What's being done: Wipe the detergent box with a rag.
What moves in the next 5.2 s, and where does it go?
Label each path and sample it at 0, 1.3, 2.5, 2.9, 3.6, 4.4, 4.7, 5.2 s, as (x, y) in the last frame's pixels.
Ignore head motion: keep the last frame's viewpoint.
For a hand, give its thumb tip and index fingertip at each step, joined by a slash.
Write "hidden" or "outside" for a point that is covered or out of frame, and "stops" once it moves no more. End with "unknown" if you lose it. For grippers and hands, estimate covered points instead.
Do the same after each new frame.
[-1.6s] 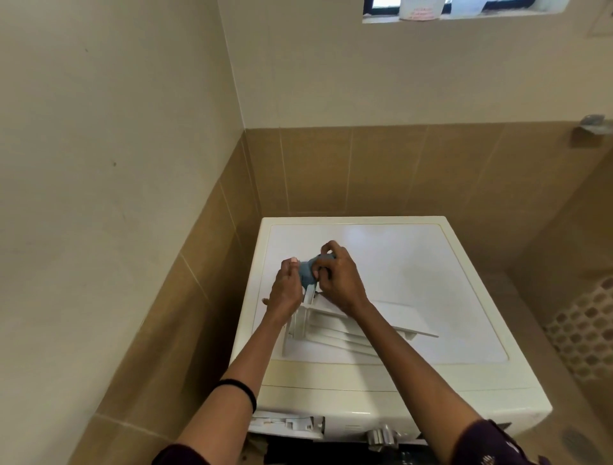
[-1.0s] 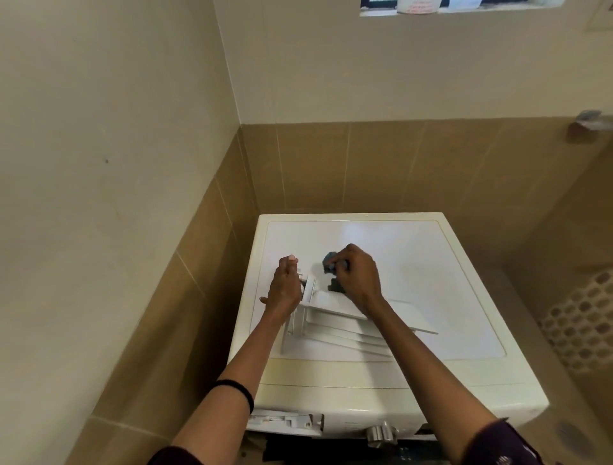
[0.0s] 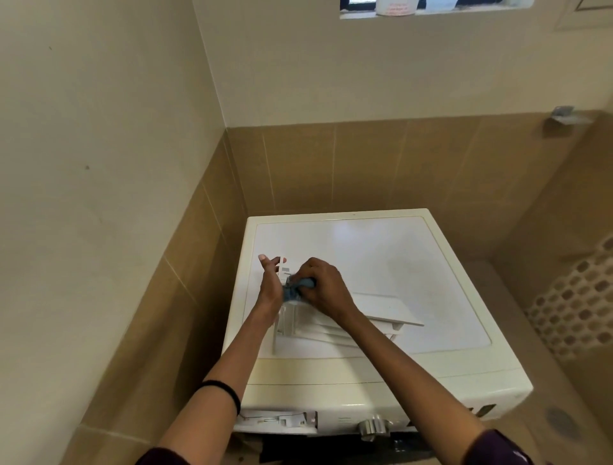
blue rag: (298, 288) (347, 279) (356, 299) (365, 298) (364, 299) (367, 311) (367, 322) (365, 303)
left hand: (262, 255)/(281, 255) (280, 266)/(277, 250) (289, 285)/(264, 277) (304, 291)/(272, 280) stops
right hand: (297, 284)/(290, 280) (367, 281)/(346, 273) (303, 321)/(303, 309) (346, 307)/(346, 310) (320, 300)/(311, 299) (324, 311)/(316, 304) (373, 330)/(365, 320) (316, 295)/(312, 295)

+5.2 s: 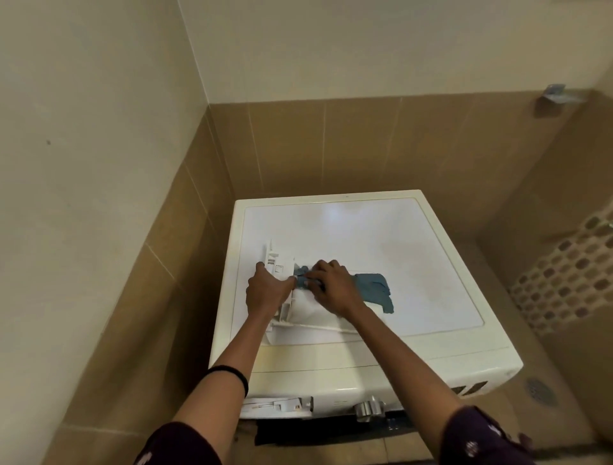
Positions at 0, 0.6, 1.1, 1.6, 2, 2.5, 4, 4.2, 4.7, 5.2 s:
blue rag: (360, 287) (357, 285) (359, 288) (374, 291) (357, 280) (368, 281) (372, 283) (361, 277) (379, 288) (381, 301)
right hand: (309, 280)/(305, 280) (305, 282)/(303, 278) (308, 294)/(300, 293) (332, 280)/(333, 293) (306, 277)/(293, 276) (328, 263)/(323, 266) (331, 275)/(321, 276) (370, 274)/(359, 278) (375, 283)/(375, 282) (357, 292)/(352, 281)

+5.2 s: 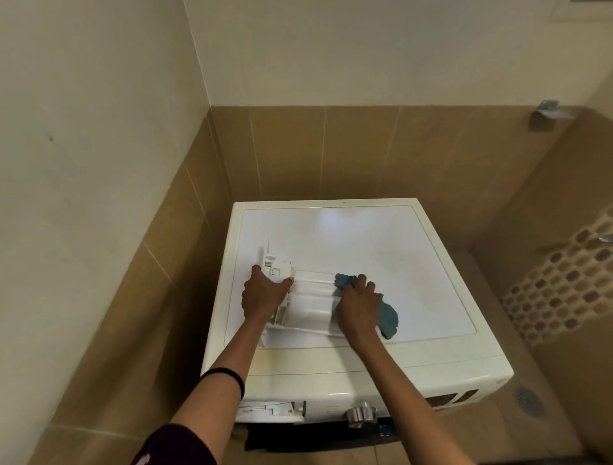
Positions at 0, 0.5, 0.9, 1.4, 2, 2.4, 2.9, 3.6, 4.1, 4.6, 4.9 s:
white Whirlpool detergent drawer: (315, 304) (315, 306) (313, 305) (313, 305) (314, 303) (312, 305) (314, 304) (313, 302) (314, 287) (310, 291) (312, 293)
blue rag: (376, 307) (340, 295) (335, 286) (327, 280) (330, 282) (317, 277) (338, 283) (337, 275) (349, 253) (336, 276) (340, 278)
left hand: (293, 276)/(264, 271) (285, 285)/(265, 275) (298, 278)/(263, 269) (295, 279)/(260, 267) (295, 279)/(262, 268) (296, 280)/(263, 269) (296, 280)/(263, 271) (295, 280)/(265, 272) (293, 301)/(266, 274) (284, 307)/(265, 283) (262, 235)/(249, 241)
right hand: (353, 297)/(349, 286) (286, 275)/(270, 272) (279, 254)/(282, 262) (277, 255)/(280, 267) (285, 251)/(277, 256) (302, 248)/(303, 265) (290, 245)/(296, 261) (352, 228)/(333, 250) (339, 205)/(333, 221) (291, 265)/(280, 260) (290, 276)/(280, 267)

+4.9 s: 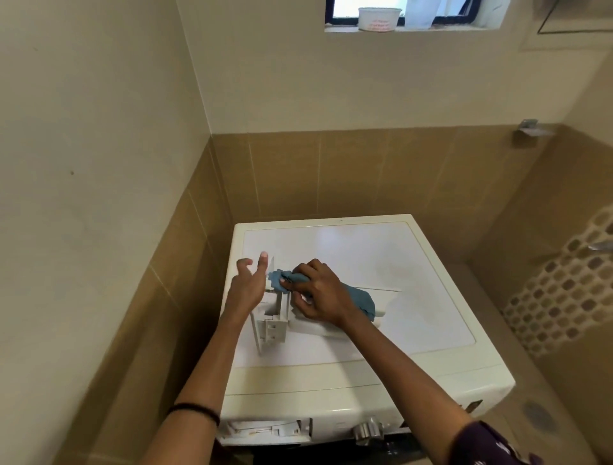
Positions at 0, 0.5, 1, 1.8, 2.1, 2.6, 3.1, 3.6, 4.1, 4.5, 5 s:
white Whirlpool detergent drawer: (314, 310) (317, 309) (314, 308) (316, 309) (318, 310) (340, 303) (334, 308) (336, 307) (334, 306) (330, 306) (327, 300)
blue rag: (341, 293) (371, 293) (342, 296) (354, 301) (412, 318) (298, 292) (345, 339) (406, 329) (331, 306) (333, 309) (331, 303)
left hand: (265, 255)/(253, 261) (273, 263)/(268, 275) (271, 267)/(268, 274) (270, 266)/(268, 275) (269, 267)/(267, 278) (285, 299)/(280, 278) (285, 332)/(279, 305) (291, 331)/(280, 305) (280, 293)/(277, 301) (280, 294)/(276, 306) (277, 293)/(270, 304)
right hand: (293, 293)/(283, 285) (364, 291)/(362, 290) (332, 295)/(322, 287) (351, 301)/(338, 290) (411, 289)/(401, 286) (298, 287)/(295, 271) (349, 345)/(344, 320) (392, 278)/(382, 268) (287, 295)/(295, 271) (300, 333)/(291, 322) (298, 308)/(285, 291)

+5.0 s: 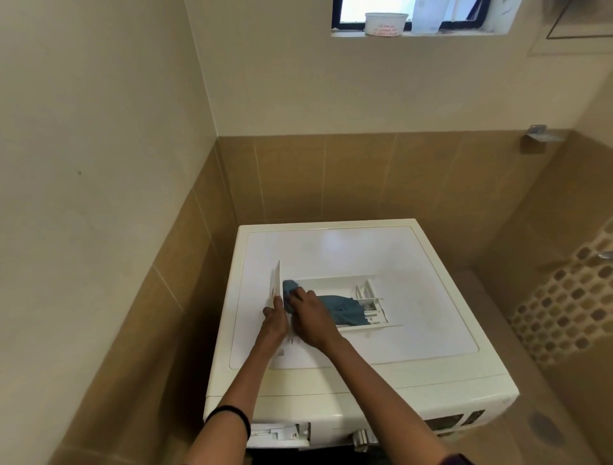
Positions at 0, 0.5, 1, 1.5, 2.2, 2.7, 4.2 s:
white Whirlpool detergent drawer: (328, 304) (316, 289) (338, 276) (339, 279) (338, 283) (329, 287) (316, 292)
blue rag: (331, 307) (336, 300) (372, 299) (378, 306) (351, 221) (329, 273) (320, 274)
left hand: (277, 296)/(271, 306) (286, 264)/(314, 269) (277, 222)/(265, 236) (285, 227)/(283, 235) (286, 222)/(309, 231) (269, 243)/(294, 250) (259, 231)/(277, 246)
right hand: (299, 311)/(286, 293) (317, 264)/(318, 285) (358, 243)/(349, 248) (358, 247)/(352, 251) (298, 212)/(310, 198) (335, 291)/(310, 293) (315, 288)/(295, 266)

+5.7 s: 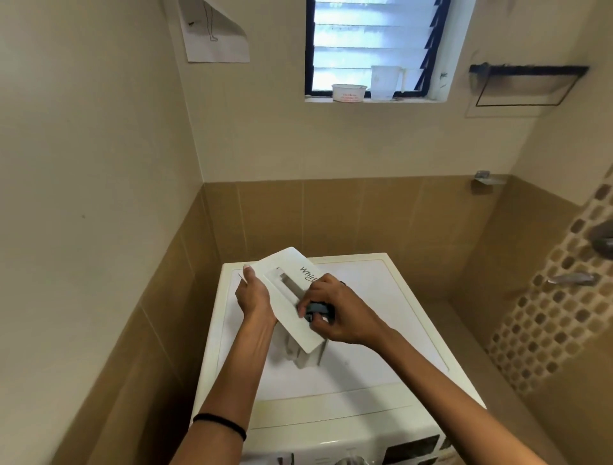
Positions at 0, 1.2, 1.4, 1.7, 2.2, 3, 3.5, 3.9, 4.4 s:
white Whirlpool detergent drawer: (298, 313) (280, 289) (279, 292) (280, 294) (283, 321) (291, 332) stops
blue rag: (321, 309) (346, 316) (353, 321) (341, 325) (328, 299) (329, 257) (266, 292) stops
left hand: (250, 268)/(262, 273) (212, 278)/(239, 273) (209, 286)/(239, 282) (212, 286)/(242, 288) (273, 285)/(262, 266) (265, 311)/(258, 294) (265, 316)/(255, 298) (267, 314)/(255, 299) (267, 311)/(254, 297)
right hand: (314, 314)/(300, 315) (348, 272)/(341, 276) (344, 267)/(339, 288) (334, 269)/(328, 282) (304, 271)/(311, 269) (302, 218)/(313, 223) (269, 299)/(265, 296) (269, 290)/(267, 285) (269, 286)/(273, 280)

